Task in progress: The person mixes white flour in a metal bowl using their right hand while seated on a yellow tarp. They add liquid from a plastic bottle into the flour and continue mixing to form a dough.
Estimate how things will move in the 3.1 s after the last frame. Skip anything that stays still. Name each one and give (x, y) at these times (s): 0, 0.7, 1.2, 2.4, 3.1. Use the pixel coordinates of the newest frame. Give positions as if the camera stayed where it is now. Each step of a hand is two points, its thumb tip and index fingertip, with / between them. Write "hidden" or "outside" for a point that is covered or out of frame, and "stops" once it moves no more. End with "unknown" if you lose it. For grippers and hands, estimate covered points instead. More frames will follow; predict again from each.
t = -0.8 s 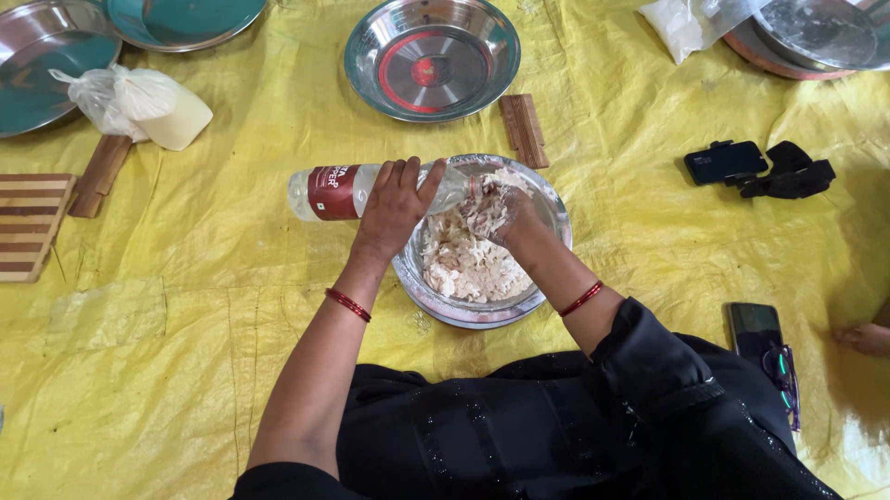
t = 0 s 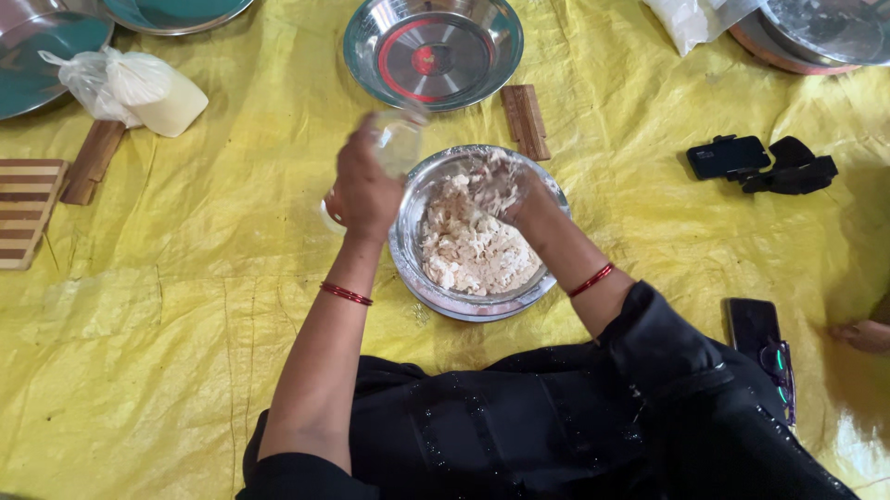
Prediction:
clear plastic bottle with red label: (373, 169) (328, 190) stops
left hand: (394, 171)/(373, 116) (348, 179)/(283, 158) (349, 186)/(281, 168) (417, 209)/(398, 179) (417, 245)/(404, 215)
right hand: (499, 158)/(482, 156) (488, 186)/(482, 183) (513, 186)/(512, 180) (467, 211)/(468, 175) (474, 217)/(461, 206)

